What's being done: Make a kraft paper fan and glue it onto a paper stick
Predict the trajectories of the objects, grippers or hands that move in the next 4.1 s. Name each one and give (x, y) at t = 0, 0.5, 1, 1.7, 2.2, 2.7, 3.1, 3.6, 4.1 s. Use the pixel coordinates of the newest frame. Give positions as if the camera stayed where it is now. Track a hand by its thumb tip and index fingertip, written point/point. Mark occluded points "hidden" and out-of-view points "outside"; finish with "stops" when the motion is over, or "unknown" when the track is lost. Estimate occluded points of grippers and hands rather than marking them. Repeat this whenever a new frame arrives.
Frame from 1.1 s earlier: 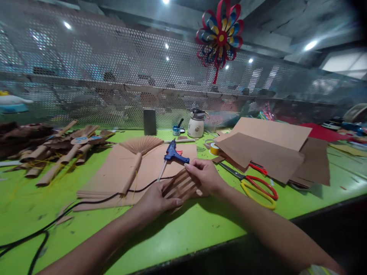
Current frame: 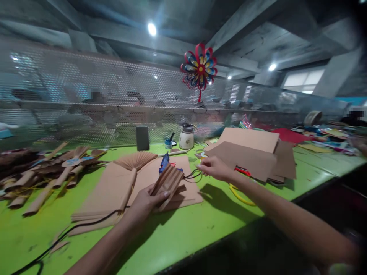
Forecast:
pleated kraft paper piece: (169, 184) (169, 176) (182, 171) (193, 173) (191, 175) (191, 175) (192, 177) (192, 178) (194, 181)
scissors with red and yellow handles: (239, 191) (235, 185) (258, 197) (229, 214) (225, 217) (223, 218) (222, 218) (222, 219) (222, 222)
left hand: (174, 192)/(174, 182) (175, 186)/(173, 178) (189, 182)/(185, 176) (197, 186)/(196, 176) (195, 187)/(194, 176) (194, 188)/(194, 176) (189, 178)/(195, 173) (189, 177)/(194, 172) (190, 180)/(195, 175)
right hand: (197, 167)/(203, 173) (243, 194)/(229, 180) (251, 204)/(238, 186) (213, 217)/(211, 205) (209, 218)/(207, 204) (210, 218)/(206, 207) (209, 220)/(207, 209) stops

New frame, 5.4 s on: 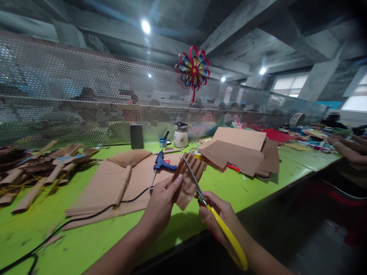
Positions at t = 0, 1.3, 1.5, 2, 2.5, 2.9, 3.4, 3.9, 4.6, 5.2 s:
pleated kraft paper piece: (188, 180) (191, 186) (191, 186) (191, 186) (191, 186) (191, 187) (190, 188) (189, 191) (189, 195) (176, 178)
scissors with red and yellow handles: (209, 208) (210, 208) (209, 206) (209, 205) (208, 206) (209, 206) (209, 206) (213, 197) (214, 177) (214, 177)
left hand: (185, 178)/(191, 173) (189, 182)/(193, 195) (189, 182)/(191, 197) (190, 182)/(196, 195) (190, 183)/(195, 197) (191, 183)/(195, 198) (191, 183)/(193, 204) (191, 184)/(193, 197) (194, 191)/(187, 192) (183, 180)/(183, 173)
right hand: (199, 210)/(195, 201) (200, 206)/(195, 201) (200, 204)/(194, 199) (198, 204)/(192, 199) (199, 204)/(193, 198) (199, 204)/(193, 200) (200, 203)/(194, 198) (203, 193)/(201, 197) (207, 173)/(203, 171) (183, 165)/(191, 170)

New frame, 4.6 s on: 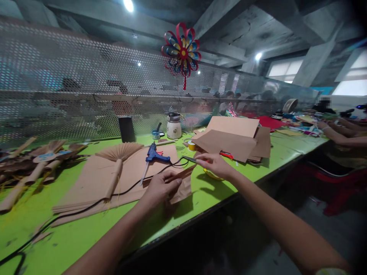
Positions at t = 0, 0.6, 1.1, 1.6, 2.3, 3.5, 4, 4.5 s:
pleated kraft paper piece: (180, 184) (166, 168) (167, 169) (158, 162) (157, 166) (157, 163) stops
left hand: (185, 181)/(179, 181) (174, 170)/(174, 163) (167, 173)/(169, 170) (162, 167)/(163, 167) (159, 167)/(162, 166) (157, 164)/(159, 166) (161, 167)/(163, 168) (161, 167)/(160, 170)
right hand: (198, 162)/(195, 161) (173, 155)/(182, 159) (174, 149)/(181, 156) (164, 160)/(168, 164) (165, 163)/(169, 166) (160, 171)/(162, 174) (161, 168)/(163, 172) (160, 174)/(164, 177)

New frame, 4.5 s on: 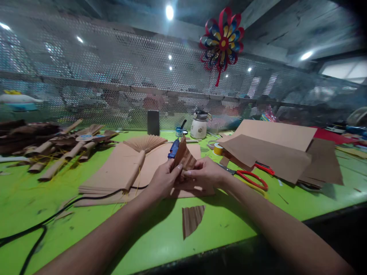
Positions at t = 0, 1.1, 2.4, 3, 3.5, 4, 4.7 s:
left hand: (185, 165)/(183, 168) (189, 167)/(189, 169) (190, 169)/(191, 173) (190, 166)/(192, 170) (191, 164)/(189, 176) (184, 165)/(182, 187) (186, 164)/(190, 184)
right hand: (184, 174)/(187, 178) (191, 165)/(193, 168) (187, 165)/(191, 172) (186, 163)/(189, 167) (184, 165)/(188, 170) (184, 170)/(185, 172) (187, 166)/(188, 167)

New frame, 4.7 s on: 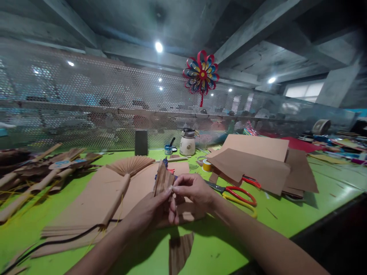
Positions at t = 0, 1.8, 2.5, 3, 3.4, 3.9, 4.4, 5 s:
pleated kraft paper piece: (164, 183) (173, 190) (172, 191) (173, 192) (176, 190) (173, 191) (176, 193) (178, 192)
left hand: (174, 188)/(178, 210) (173, 186)/(180, 193) (170, 190)/(174, 184) (174, 192)/(179, 189) (176, 193)/(183, 184) (174, 191)/(176, 191) (173, 196)/(177, 192) (173, 197)/(178, 192)
right hand: (174, 190)/(177, 190) (176, 188)/(177, 189) (173, 193)/(172, 193) (173, 195)/(171, 194) (174, 191)/(173, 193) (174, 188)/(174, 191) (182, 187)/(180, 186) (186, 180)/(187, 177)

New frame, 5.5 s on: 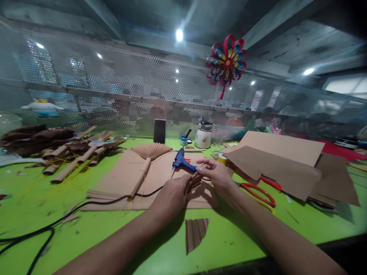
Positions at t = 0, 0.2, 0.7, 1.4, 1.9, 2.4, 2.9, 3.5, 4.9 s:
left hand: (195, 187)/(198, 181) (194, 188)/(196, 182) (193, 187)/(192, 189) (191, 187)/(190, 188) (190, 189)/(190, 189) (191, 189)/(191, 189) (188, 185)/(188, 189) (188, 184)/(191, 186) (197, 193)/(190, 188)
right hand: (197, 169)/(198, 163) (200, 166)/(201, 161) (199, 166)/(201, 161) (197, 178)/(192, 177) (199, 177)/(195, 176) (200, 178)/(196, 173) (203, 174)/(201, 168) (201, 175)/(200, 174) (200, 174)/(203, 178)

